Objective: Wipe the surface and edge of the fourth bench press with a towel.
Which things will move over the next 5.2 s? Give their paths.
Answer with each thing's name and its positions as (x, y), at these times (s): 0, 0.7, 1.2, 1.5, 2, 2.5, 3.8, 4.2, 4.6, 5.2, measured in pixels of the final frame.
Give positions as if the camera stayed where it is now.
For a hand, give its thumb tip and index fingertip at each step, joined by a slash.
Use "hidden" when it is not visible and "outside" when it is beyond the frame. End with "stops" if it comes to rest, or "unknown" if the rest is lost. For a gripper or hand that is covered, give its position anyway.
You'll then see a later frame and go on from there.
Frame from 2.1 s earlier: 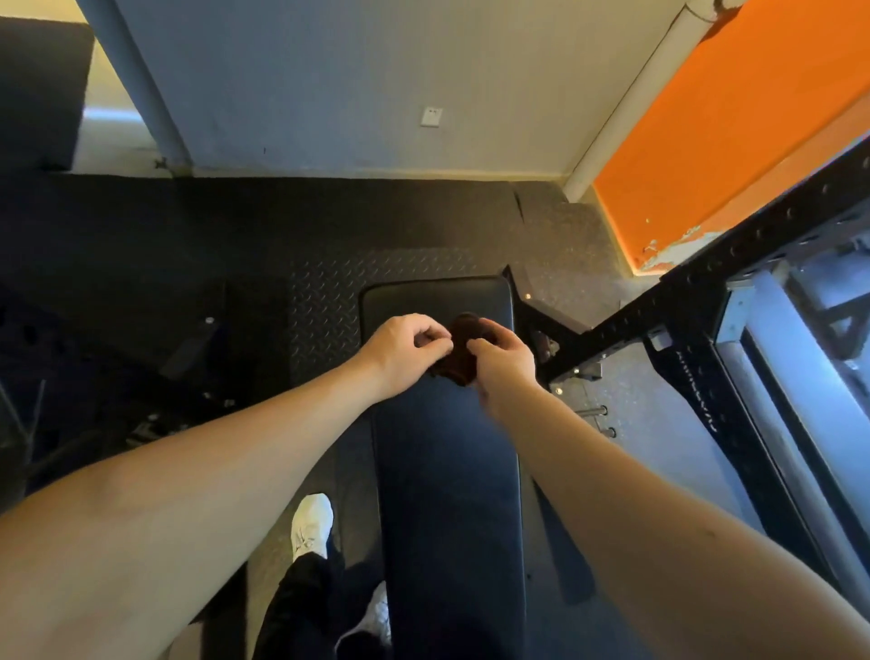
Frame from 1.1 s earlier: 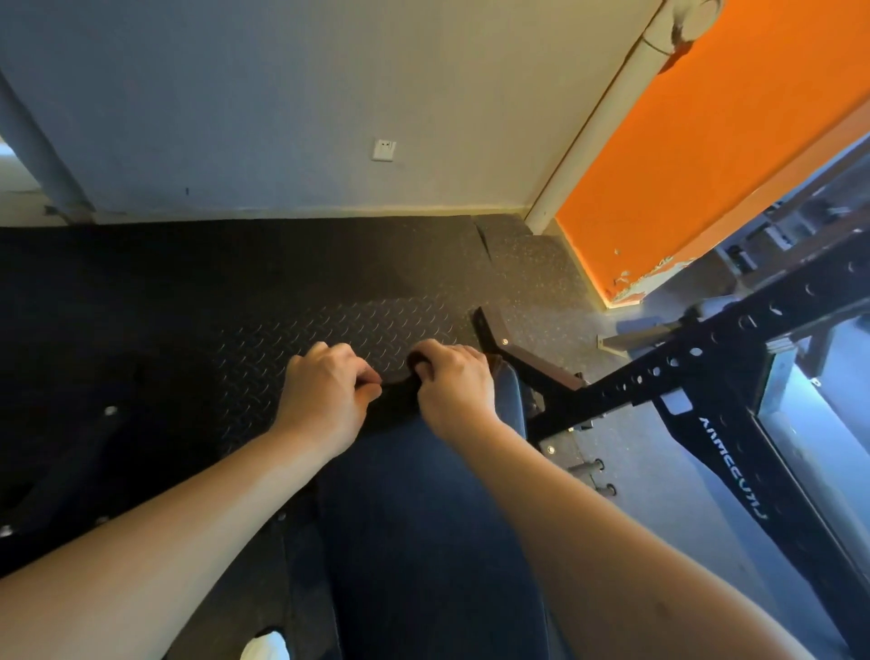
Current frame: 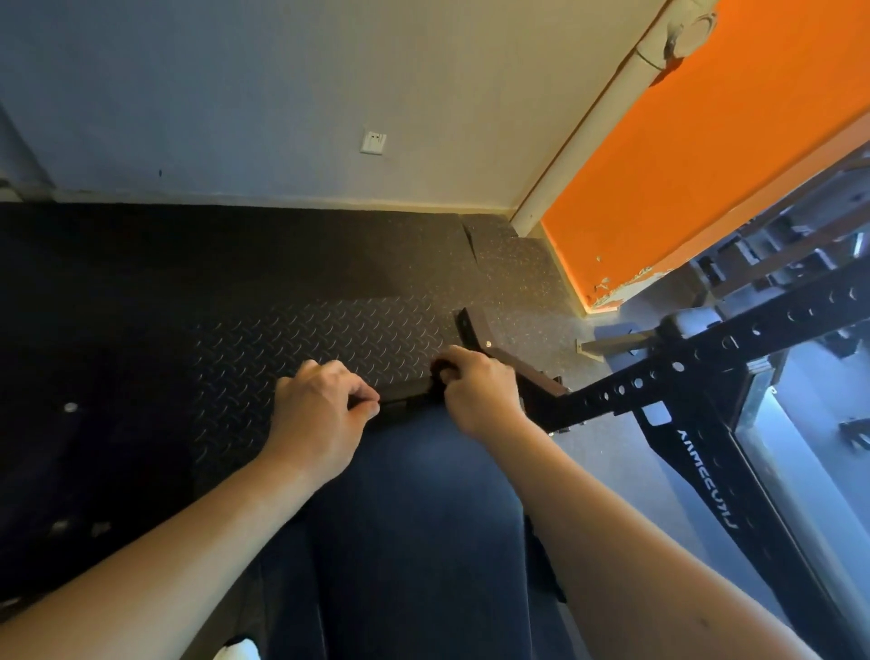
dark brown towel: (443, 372) (398, 387) (454, 373) (402, 380) (405, 375) (419, 370) (241, 430) (197, 479) (222, 485) (263, 457)
left hand: (374, 398)/(374, 392) (373, 399)/(370, 392) (374, 395)/(373, 392) (375, 395)/(371, 391) (312, 396)/(309, 402) (299, 407)/(299, 410) (181, 412)/(194, 417) (165, 462)/(147, 454) (235, 490)/(208, 453) (256, 437)/(256, 418)
right hand: (453, 372)/(431, 363) (414, 379)/(393, 366) (472, 370)/(453, 357) (394, 376)/(389, 370) (407, 373)/(402, 363) (426, 373)/(419, 361) (240, 444)/(241, 390) (226, 462)/(215, 421) (259, 475)/(234, 437) (347, 414)/(335, 395)

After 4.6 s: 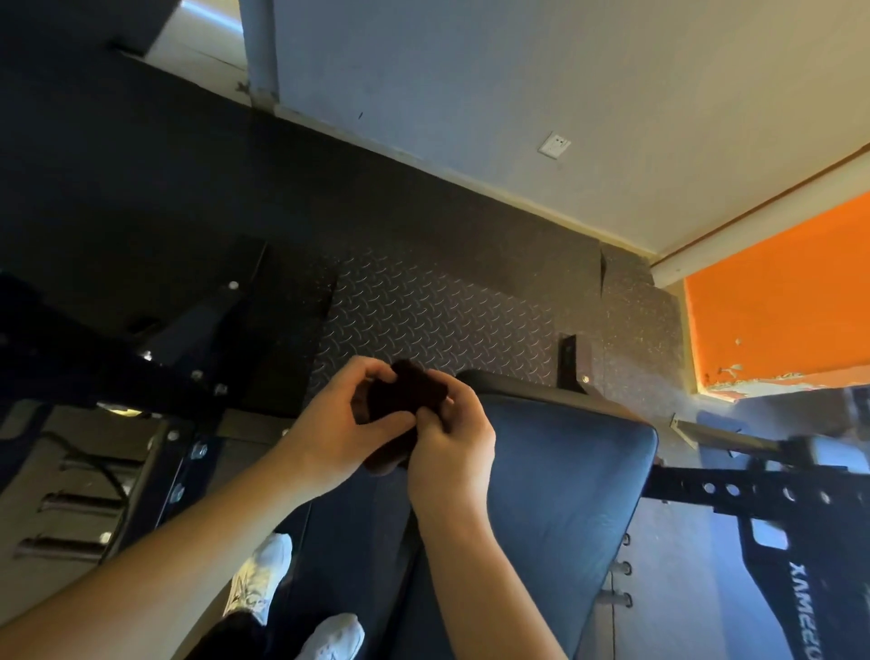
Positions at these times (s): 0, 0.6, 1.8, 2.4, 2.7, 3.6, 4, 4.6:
dark brown towel: (400, 408) (416, 398) (432, 429) (426, 457) (401, 523) (440, 466) stops
left hand: (404, 417)/(396, 377) (418, 379)/(420, 362) (433, 430)/(434, 424) (430, 453)/(434, 453) (404, 520)/(407, 513) (443, 476)/(424, 451) (440, 478)/(423, 463) (434, 479)/(424, 461)
right hand: (429, 414)/(426, 373) (511, 395)/(505, 373) (492, 492)/(504, 457) (481, 501)/(491, 466) (474, 533)/(481, 501) (440, 545)/(444, 544) (440, 544)/(446, 539) (446, 551)/(441, 550)

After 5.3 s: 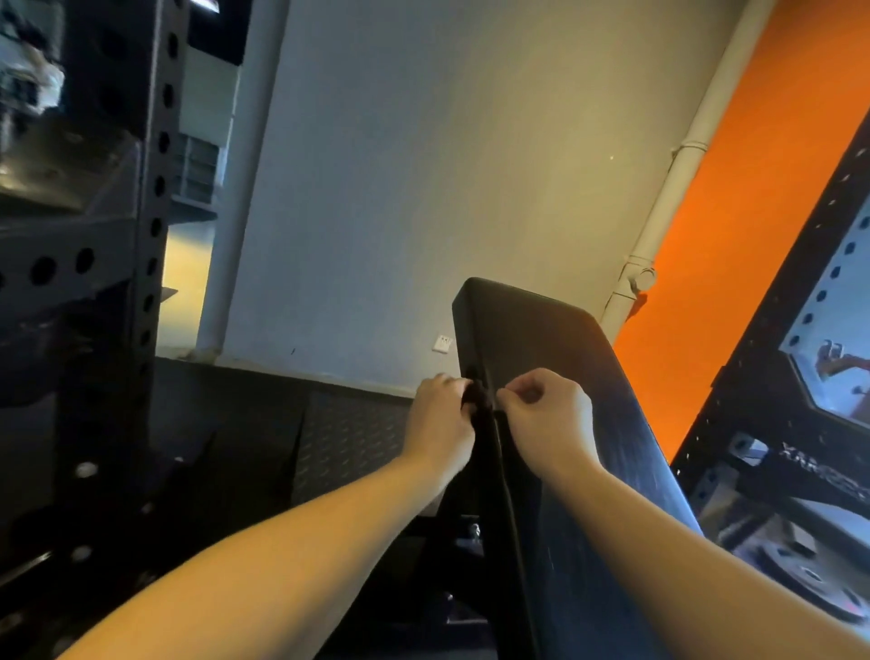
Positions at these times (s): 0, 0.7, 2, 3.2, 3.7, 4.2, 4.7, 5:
dark brown towel: (474, 397) (472, 395) (480, 432) (498, 555) (491, 522) (453, 627) (445, 650) (439, 654)
left hand: (471, 399)/(479, 390) (470, 397)/(472, 386) (475, 432)/(476, 417) (493, 553)/(504, 529) (490, 523)/(494, 499) (440, 570)/(457, 551) (428, 606)/(409, 568) (464, 617)/(445, 570)
right hand: (509, 389)/(506, 389) (525, 413)/(522, 418) (528, 463)/(531, 469) (527, 504)/(530, 512) (535, 510)/(537, 520) (481, 633)/(488, 532) (466, 623)/(470, 614) (464, 647)/(440, 622)

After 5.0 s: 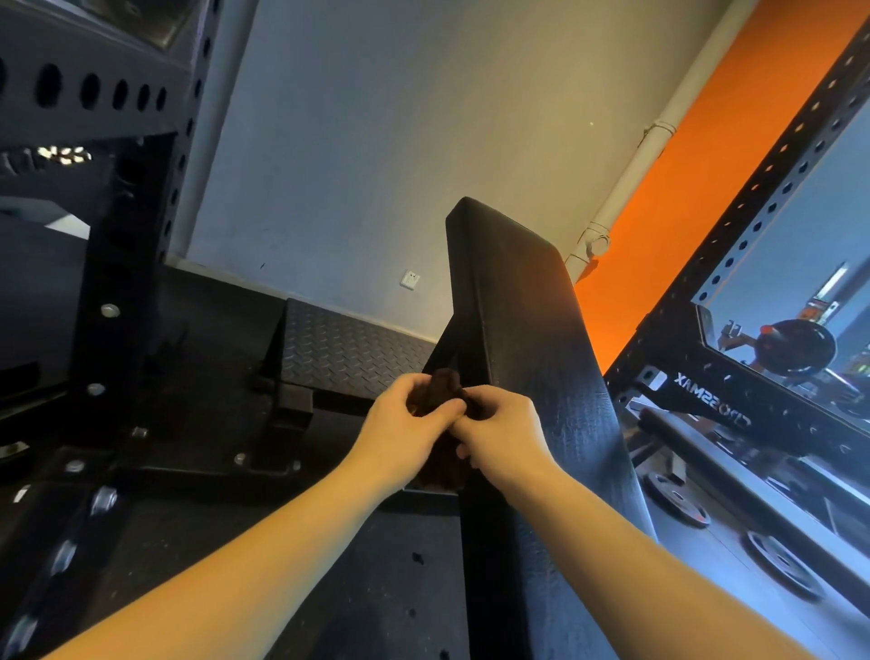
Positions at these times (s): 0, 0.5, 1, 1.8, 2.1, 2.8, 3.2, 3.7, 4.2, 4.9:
dark brown towel: (440, 422) (469, 359) (488, 409) (484, 451) (473, 392) (475, 401) (486, 457) (489, 464) (477, 467) (479, 453)
left hand: (459, 401)/(446, 379) (475, 362)/(473, 351) (474, 423)/(486, 407) (485, 465)/(496, 454) (472, 395)/(477, 387) (478, 404)/(482, 395) (482, 470)/(492, 466) (482, 479)/(498, 468) (483, 479)/(489, 468) (486, 464)/(484, 443)
right hand: (458, 418)/(445, 400) (527, 388)/(517, 372) (527, 397)/(517, 379) (535, 410)/(521, 387) (537, 413)/(521, 391) (557, 415)/(538, 394) (545, 425)/(529, 402) (557, 431)/(541, 410) (536, 420)/(525, 402) (571, 515)/(557, 485)

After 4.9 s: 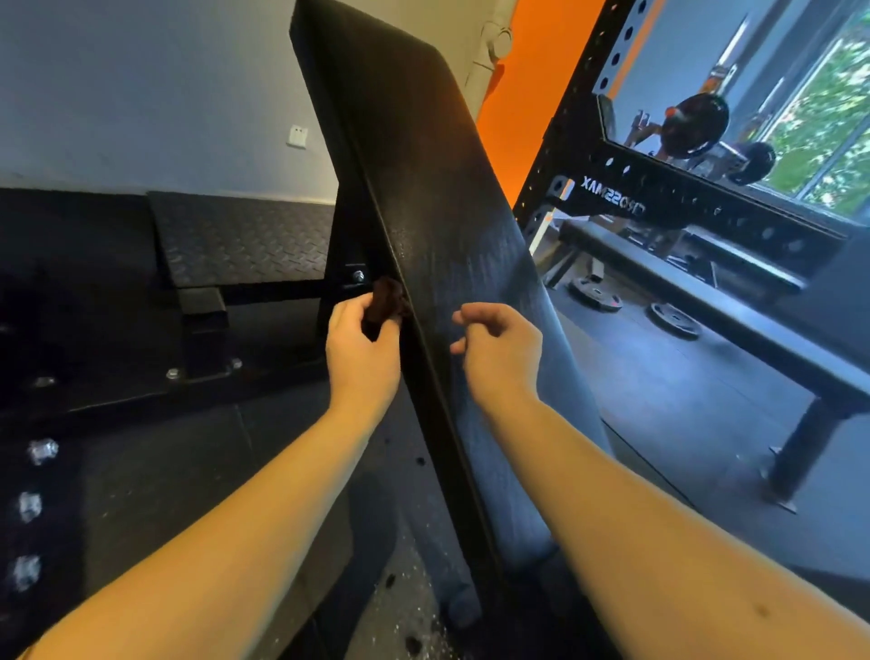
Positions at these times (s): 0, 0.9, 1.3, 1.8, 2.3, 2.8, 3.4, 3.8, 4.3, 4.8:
dark brown towel: (385, 303) (389, 315) (402, 361) (437, 336) (404, 357) (390, 351) (410, 389) (451, 456) (427, 425) (414, 392)
left hand: (393, 311)/(387, 293) (389, 330)/(391, 314) (409, 375)/(407, 370) (423, 346)/(429, 324) (401, 375)/(401, 348) (388, 370)/(393, 346) (414, 398)/(413, 386) (454, 469)/(454, 453) (433, 442)/(437, 426) (420, 406)/(420, 389)
right hand: (478, 334)/(460, 312) (505, 379)/(478, 366) (493, 370)/(468, 357) (509, 368)/(486, 356) (509, 380)/(484, 371) (501, 393)/(475, 381) (539, 501)/(536, 471) (547, 537)/(551, 513) (548, 535)/(558, 515) (544, 534)/(559, 511)

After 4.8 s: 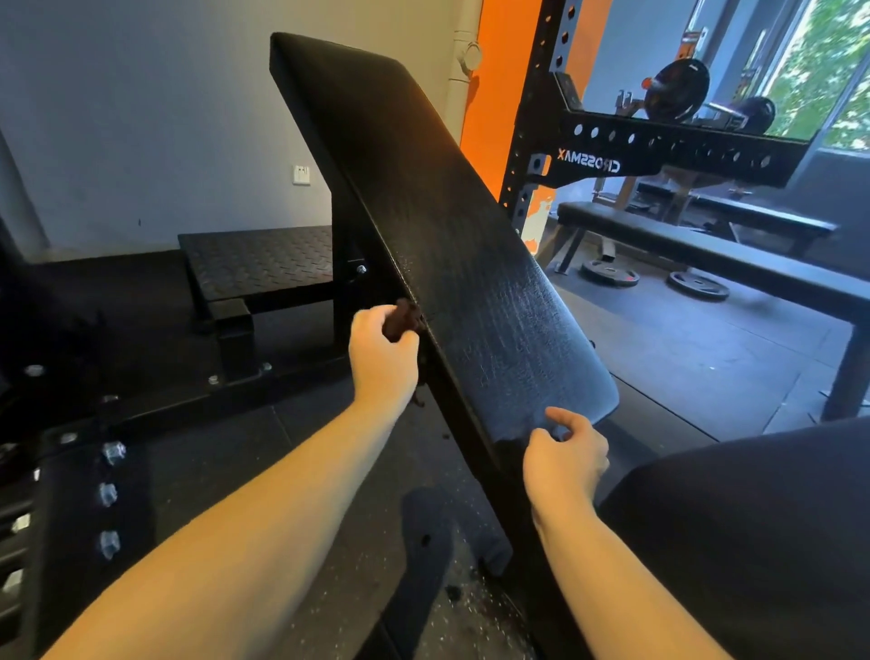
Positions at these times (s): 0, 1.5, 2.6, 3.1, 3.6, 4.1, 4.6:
dark brown towel: (401, 321) (422, 376) (485, 530) (495, 504) (555, 505) (556, 452) (594, 432)
left hand: (408, 332)/(406, 318) (432, 390)/(427, 379) (479, 513)/(501, 500) (460, 428)/(459, 456) (456, 408)/(451, 436) (471, 405)/(464, 421) (472, 405)/(464, 419)
right hand: (539, 433)/(546, 406) (551, 440)/(587, 415) (493, 495)/(491, 488) (520, 487)/(532, 485) (555, 503)/(563, 496) (553, 454)/(557, 441) (587, 438)/(590, 438)

